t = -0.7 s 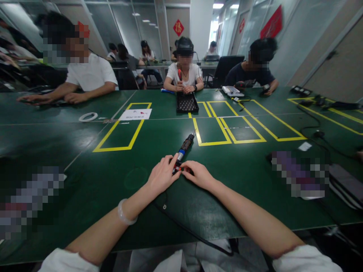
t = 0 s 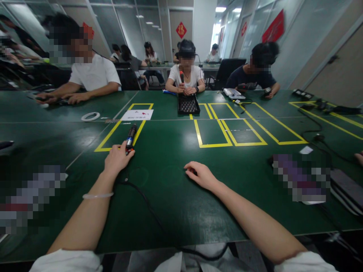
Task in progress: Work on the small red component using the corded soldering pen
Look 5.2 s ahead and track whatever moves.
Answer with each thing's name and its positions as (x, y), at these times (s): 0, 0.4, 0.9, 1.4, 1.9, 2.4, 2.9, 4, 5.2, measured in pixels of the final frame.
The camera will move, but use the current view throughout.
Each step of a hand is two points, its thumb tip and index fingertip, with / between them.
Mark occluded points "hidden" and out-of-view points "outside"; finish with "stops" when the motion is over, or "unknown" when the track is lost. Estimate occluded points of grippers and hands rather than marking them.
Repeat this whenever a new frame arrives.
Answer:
black and blue corded soldering pen: (130, 141) (102, 142) (101, 143) (100, 145) (100, 145) (100, 145) (100, 145) (104, 145) (184, 159)
small red component: hidden hidden hidden (156, 158) (180, 174) stops
left hand: (134, 150)/(127, 143) (109, 153)/(99, 148) (108, 151)/(100, 154) (154, 153)/(157, 153) (180, 179)/(184, 168) (181, 176)/(185, 169) (180, 175)/(181, 173) (115, 155)/(106, 150) (179, 179)/(183, 163)
right hand: (187, 172)/(185, 171) (187, 172)/(185, 172) (186, 172)/(184, 172) (185, 174)/(183, 173) (182, 178)/(181, 175) (183, 174)/(183, 174) (183, 177)/(183, 174) stops

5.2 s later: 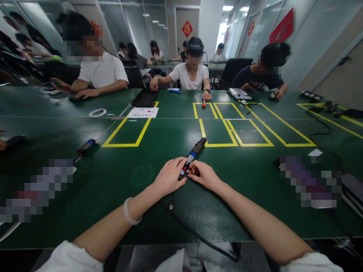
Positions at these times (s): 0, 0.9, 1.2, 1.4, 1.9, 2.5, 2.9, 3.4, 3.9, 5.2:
black and blue corded soldering pen: (192, 156) (191, 154) (179, 146) (160, 140) (114, 138) (117, 136) (115, 140) stops
small red component: (188, 171) (186, 169) (172, 159) (156, 151) (165, 156) (176, 164) (186, 170) stops
left hand: (185, 177)/(189, 161) (186, 171)/(187, 156) (174, 161)/(173, 148) (158, 152)/(154, 142) (120, 148)/(108, 143) (123, 143)/(119, 143) (185, 171)/(189, 167) (188, 177)/(189, 170) (188, 175)/(189, 170) (174, 165)/(175, 165)

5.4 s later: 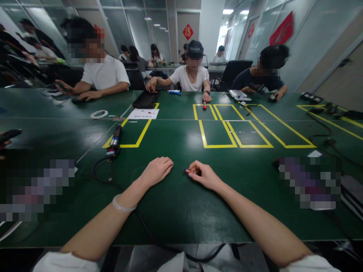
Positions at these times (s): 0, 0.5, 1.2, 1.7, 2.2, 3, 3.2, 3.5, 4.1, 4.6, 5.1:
black and blue corded soldering pen: (115, 141) (115, 141) (128, 140) (183, 150) (193, 155) (192, 154) (185, 150) (159, 140) (121, 137) stops
small red component: (187, 172) (187, 171) (186, 171) (188, 169) (188, 170) (186, 169) (179, 163) (155, 150) (165, 156) (177, 162) (185, 172)
left hand: (172, 167)/(173, 166) (146, 149)/(144, 145) (132, 155)/(125, 150) (178, 170)/(179, 155) (185, 176)/(188, 158) (187, 172)/(188, 156) (181, 166)/(180, 152) (157, 152)/(153, 141) (123, 149)/(115, 145) (179, 160)/(181, 159) (187, 175)/(192, 165)

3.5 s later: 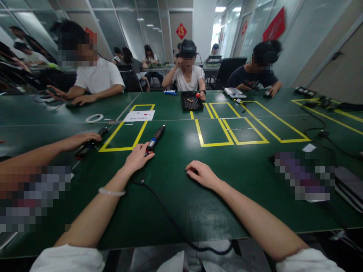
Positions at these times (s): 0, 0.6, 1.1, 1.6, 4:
black and blue corded soldering pen: (154, 141) (115, 140) (114, 143) (114, 143) (116, 142)
small red component: (151, 152) (161, 157) (173, 163) (181, 172) (183, 171)
left hand: (154, 153)/(149, 143) (118, 153)/(110, 149) (174, 160)/(177, 159) (184, 175)/(188, 165) (123, 155)/(116, 149)

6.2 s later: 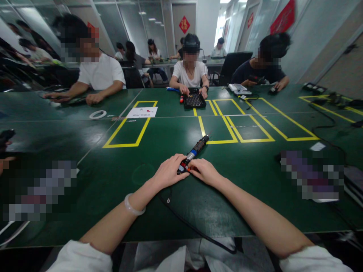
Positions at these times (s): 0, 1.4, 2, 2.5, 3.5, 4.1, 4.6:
black and blue corded soldering pen: (192, 154) (117, 138) (119, 135) (118, 140) stops
left hand: (188, 174)/(188, 159) (122, 148)/(112, 144) (127, 143)/(124, 143) (184, 169)/(186, 164) (186, 172)/(190, 161) (186, 170)/(188, 167) (186, 170)/(187, 168)

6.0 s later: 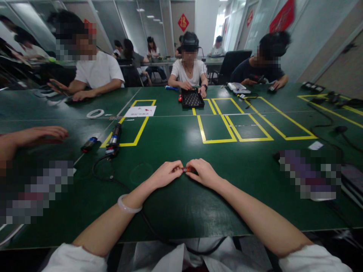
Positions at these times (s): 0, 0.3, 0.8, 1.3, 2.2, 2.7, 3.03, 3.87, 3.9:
black and blue corded soldering pen: (115, 140) (115, 140) (115, 140) (115, 140) (115, 139) (144, 138) (178, 147) (191, 152) (191, 152)
left hand: (183, 171)/(181, 174) (182, 171)/(181, 173) (183, 171)/(182, 174) (182, 167)/(182, 170) (123, 151)/(113, 144) (147, 154)/(141, 143) (175, 165)/(175, 150) (186, 173)/(188, 156) (186, 173)/(188, 156)

